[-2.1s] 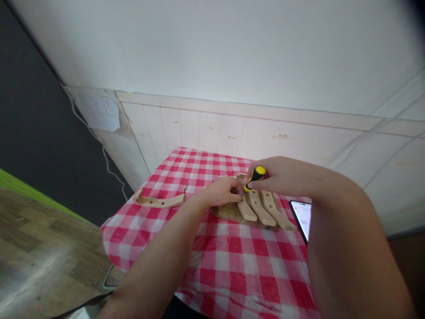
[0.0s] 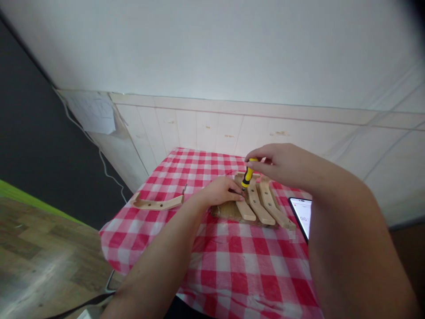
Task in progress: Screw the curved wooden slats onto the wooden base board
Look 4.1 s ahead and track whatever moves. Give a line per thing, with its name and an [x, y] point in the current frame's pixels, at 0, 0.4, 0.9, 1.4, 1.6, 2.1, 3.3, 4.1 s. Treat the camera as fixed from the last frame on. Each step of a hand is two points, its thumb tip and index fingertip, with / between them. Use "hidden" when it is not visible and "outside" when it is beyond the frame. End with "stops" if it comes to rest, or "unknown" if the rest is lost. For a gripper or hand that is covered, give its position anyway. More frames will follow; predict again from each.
yellow and black screwdriver: [248, 175] [247, 174] [246, 174] [242, 174] [242, 175] [239, 175] [244, 176] [245, 174]
right hand: [250, 163]/[247, 166] [251, 164]/[241, 164] [248, 162]/[247, 169] [242, 165]/[240, 167] [247, 166]/[238, 170] [241, 163]/[237, 166] [245, 163]/[244, 171] [247, 160]/[245, 167]

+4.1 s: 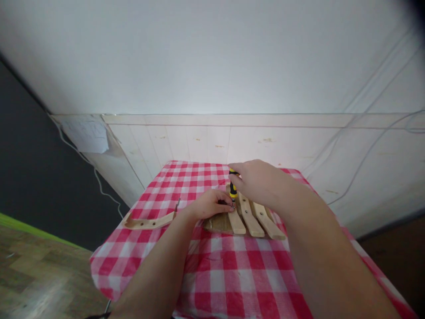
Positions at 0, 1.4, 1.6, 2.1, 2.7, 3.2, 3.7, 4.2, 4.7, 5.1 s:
yellow and black screwdriver: [233, 187] [234, 188] [235, 187] [233, 187] [239, 187] [236, 189] [235, 190] [237, 190] [239, 190] [241, 194]
right hand: [233, 174]/[234, 179] [235, 179]/[234, 179] [239, 178]/[232, 179] [236, 178]/[236, 184] [243, 181]/[239, 185] [232, 175]/[238, 182] [229, 178]/[239, 185] [233, 176]/[243, 182] [234, 179]/[250, 185] [248, 189]/[245, 194]

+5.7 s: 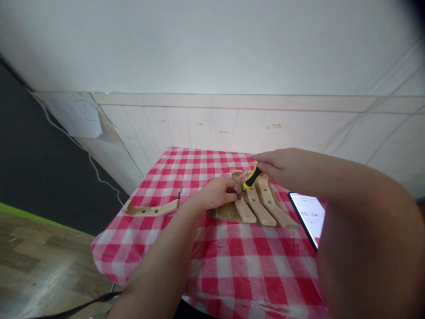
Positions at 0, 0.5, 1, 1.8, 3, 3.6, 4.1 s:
right hand: [255, 169]/[255, 177] [256, 167]/[254, 175] [260, 168]/[256, 173] [248, 163]/[256, 169] [248, 165]/[263, 172] [250, 167]/[252, 171] [241, 163]/[250, 170]

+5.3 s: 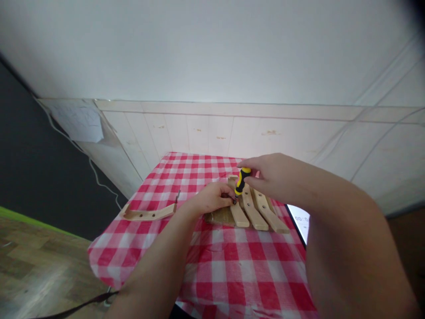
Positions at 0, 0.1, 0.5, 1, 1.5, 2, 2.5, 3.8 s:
yellow and black screwdriver: [242, 182] [243, 182] [241, 183] [244, 185] [246, 187] [248, 189] [247, 186] [244, 182]
right hand: [248, 175]/[246, 178] [249, 178]/[249, 181] [241, 175]/[245, 178] [243, 174]/[254, 177] [241, 174]/[262, 183] [248, 178]/[264, 186] [247, 177]/[258, 183] [246, 177]/[254, 185]

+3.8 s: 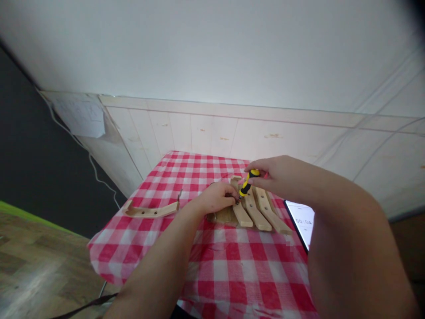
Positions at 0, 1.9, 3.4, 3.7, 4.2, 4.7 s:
yellow and black screwdriver: [248, 183] [237, 179] [243, 183] [245, 183] [237, 179] [248, 184]
right hand: [251, 178]/[257, 186] [243, 181]/[240, 183] [250, 174]/[246, 178] [248, 170]/[250, 173] [243, 173]/[243, 171] [244, 175]/[249, 175]

